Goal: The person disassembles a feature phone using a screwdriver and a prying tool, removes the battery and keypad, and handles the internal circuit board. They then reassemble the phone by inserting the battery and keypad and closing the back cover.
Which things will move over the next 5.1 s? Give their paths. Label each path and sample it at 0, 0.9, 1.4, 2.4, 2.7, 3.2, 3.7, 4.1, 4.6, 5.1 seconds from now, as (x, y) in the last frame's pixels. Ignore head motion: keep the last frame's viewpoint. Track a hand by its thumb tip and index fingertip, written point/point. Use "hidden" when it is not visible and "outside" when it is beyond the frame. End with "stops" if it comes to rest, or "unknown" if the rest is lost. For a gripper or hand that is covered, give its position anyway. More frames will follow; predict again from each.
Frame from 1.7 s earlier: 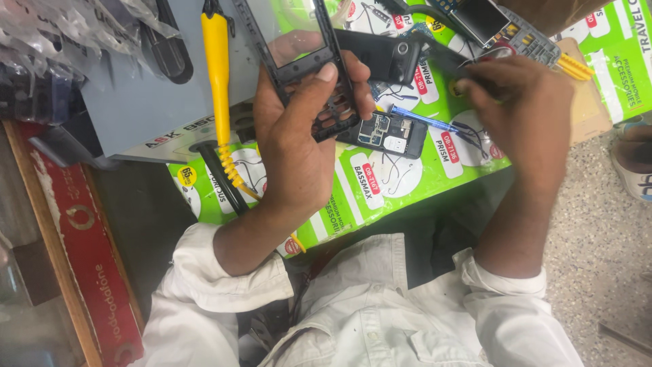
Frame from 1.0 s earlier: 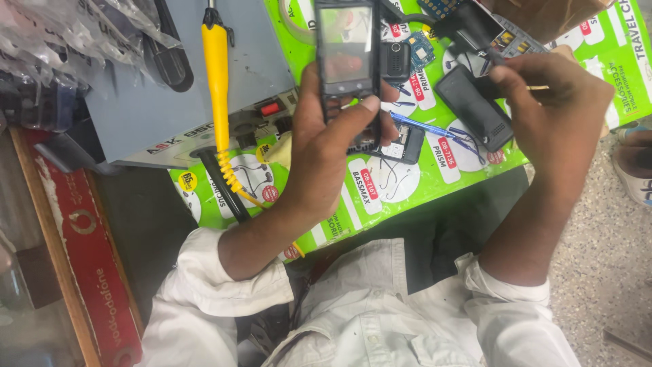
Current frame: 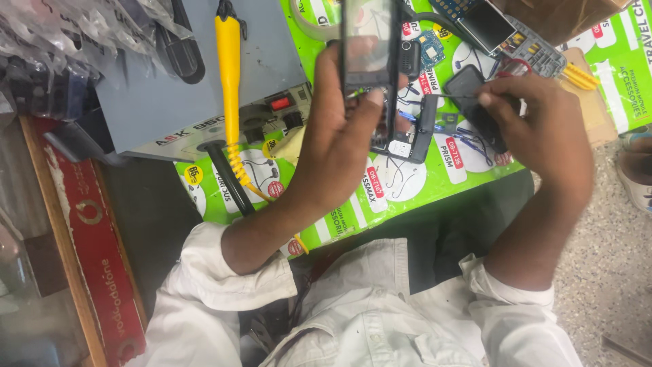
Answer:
black phone front frame with clear window and empty key holes: (369, 66) (405, 137) (399, 139) (382, 142) hidden hidden hidden hidden hidden hidden
black phone front shell with keypad: hidden (398, 18) (402, 70) (373, 78) (378, 78) (410, 109) (458, 131) (456, 126) (440, 111) (455, 116)
black back cover with camera hole and speaker grille: (402, 58) (402, 16) (420, 60) (387, 76) (391, 76) (438, 108) (467, 119) (463, 114) (453, 105) (467, 101)
black phone middle frame: (433, 124) (447, 97) (457, 76) stops
left hand: (382, 98)/(373, 54) (369, 160)/(374, 131) (420, 112)/(355, 23) (388, 98)/(330, 13) (393, 96)/(337, 10) (434, 147)/(394, 54) (426, 176)/(441, 70) (449, 180)/(439, 63) (430, 150)/(414, 57) (417, 153)/(417, 69)
right hand: (481, 96)/(483, 87) (430, 56)/(426, 16) (447, 115)/(425, 76) (437, 149)/(427, 118) (429, 142)/(424, 118) (464, 128)/(455, 109) (483, 145)/(481, 117) (463, 143)/(467, 118) (447, 129)/(450, 102) (462, 128)/(474, 84)

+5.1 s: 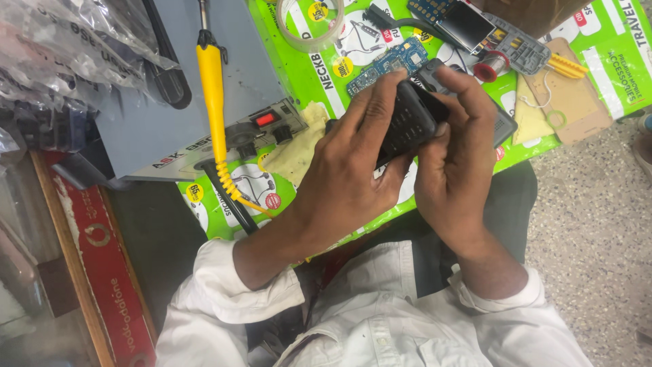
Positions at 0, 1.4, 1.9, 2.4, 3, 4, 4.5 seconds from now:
black phone front shell with keypad: (405, 122) (360, 144) (310, 124) (296, 168) (261, 183) stops
black back cover with camera hole and speaker grille: (433, 104) (440, 168) (448, 89) (502, 55) (495, 35) (434, 106) (430, 125)
black feature phone body: hidden hidden (372, 144) (372, 144) (375, 138) (390, 153) (400, 129)
left hand: (403, 156)/(390, 77) (384, 135)/(391, 71) (376, 98)/(345, 54) (365, 179)/(370, 146) (362, 157)/(368, 125) (425, 167)/(373, 95) (426, 181)/(384, 72)
right hand: (444, 128)/(449, 85) (415, 154)/(415, 104) (438, 57)/(458, 36) (534, 51)/(561, 25) (497, 95)/(520, 56) (477, 142)/(480, 88) (471, 170)/(482, 113)

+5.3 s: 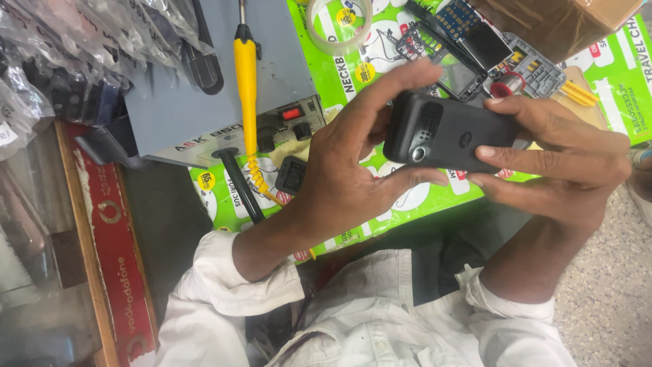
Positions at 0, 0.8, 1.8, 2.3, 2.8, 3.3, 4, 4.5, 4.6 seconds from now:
black back cover with camera hole and speaker grille: (455, 135) (458, 125) (449, 130) (433, 100) (454, 115) (430, 111) (427, 124) hidden hidden
black feature phone body: (443, 131) (463, 135) (449, 134) (433, 104) (456, 116) (434, 115) (432, 126) (429, 92) (415, 97)
left hand: (445, 189)/(411, 72) (402, 137)/(402, 102) (428, 140)/(410, 112) (391, 111)/(386, 62) (427, 151)/(403, 72) (412, 125)/(400, 101) (413, 130)/(404, 111) (387, 107)/(374, 62) (382, 101)/(368, 52)
right hand: (474, 178)/(492, 144) (503, 141)/(514, 109) (467, 152)/(481, 124) (504, 112)/(474, 94) (503, 104)/(482, 86) (450, 137)/(483, 92) (429, 136)/(463, 109) (461, 118)/(468, 95) (451, 123)/(442, 104)

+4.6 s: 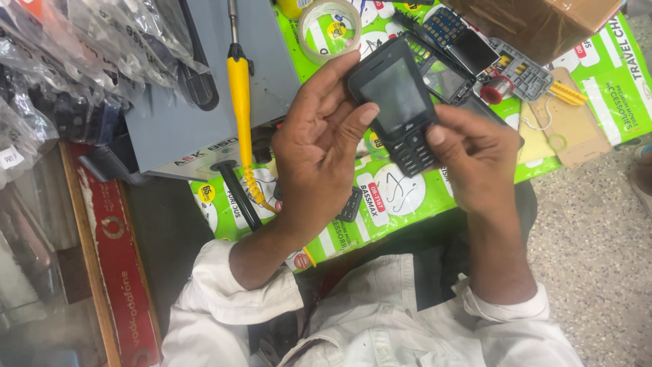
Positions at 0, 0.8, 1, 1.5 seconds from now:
black back cover with camera hole and speaker grille: hidden hidden (460, 106) (492, 129)
black feature phone body: (400, 107) (438, 90) (450, 107) (491, 131)
left hand: (372, 111)/(356, 65) (407, 140)/(397, 85) (401, 133)/(391, 101) (383, 126)/(373, 118)
right hand: (442, 129)/(433, 110) (440, 125)/(432, 98) (475, 112)/(416, 95) (526, 135)/(441, 120)

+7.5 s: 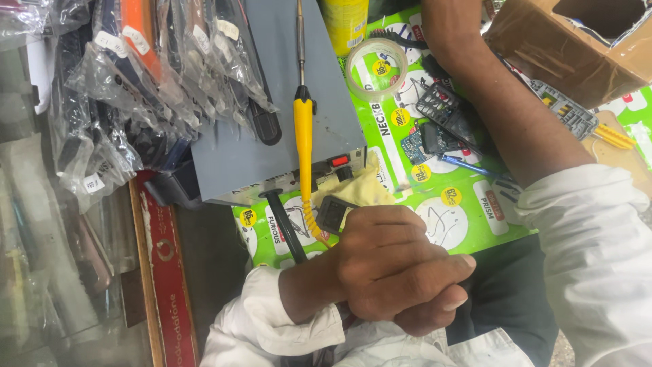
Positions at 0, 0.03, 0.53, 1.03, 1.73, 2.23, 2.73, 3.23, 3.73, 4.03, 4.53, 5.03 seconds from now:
left hand: (454, 285)/(462, 258) (454, 286)/(462, 259) (448, 286)/(458, 259) (427, 313)/(440, 276) (428, 279)/(443, 268) (502, 303)/(506, 295) outside outside outside outside (425, 263)/(418, 242) (431, 242)/(416, 232)

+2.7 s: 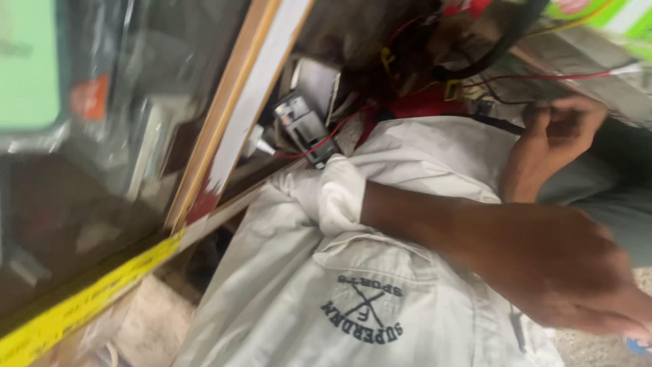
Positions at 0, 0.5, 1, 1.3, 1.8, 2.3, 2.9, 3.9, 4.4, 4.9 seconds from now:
white smartphone: hidden hidden hidden hidden hidden hidden hidden (647, 130) (617, 106) hidden
left hand: (622, 327)/(613, 311) (607, 349)/(603, 333) (563, 341)/(564, 328) (555, 357)/(551, 343) (632, 104)/outside (651, 97)/(649, 73) (636, 102)/outside (623, 160)/outside (636, 131)/(647, 75) (636, 122)/(620, 99)
right hand: (551, 96)/(569, 98) (313, 153)/(310, 140) (240, 141)/(247, 146) (264, 150)/(282, 147) (515, 146)/(513, 127) (534, 150)/(535, 134) (539, 166)/(546, 152) (621, 158)/(626, 145) (613, 159)/(614, 148) outside

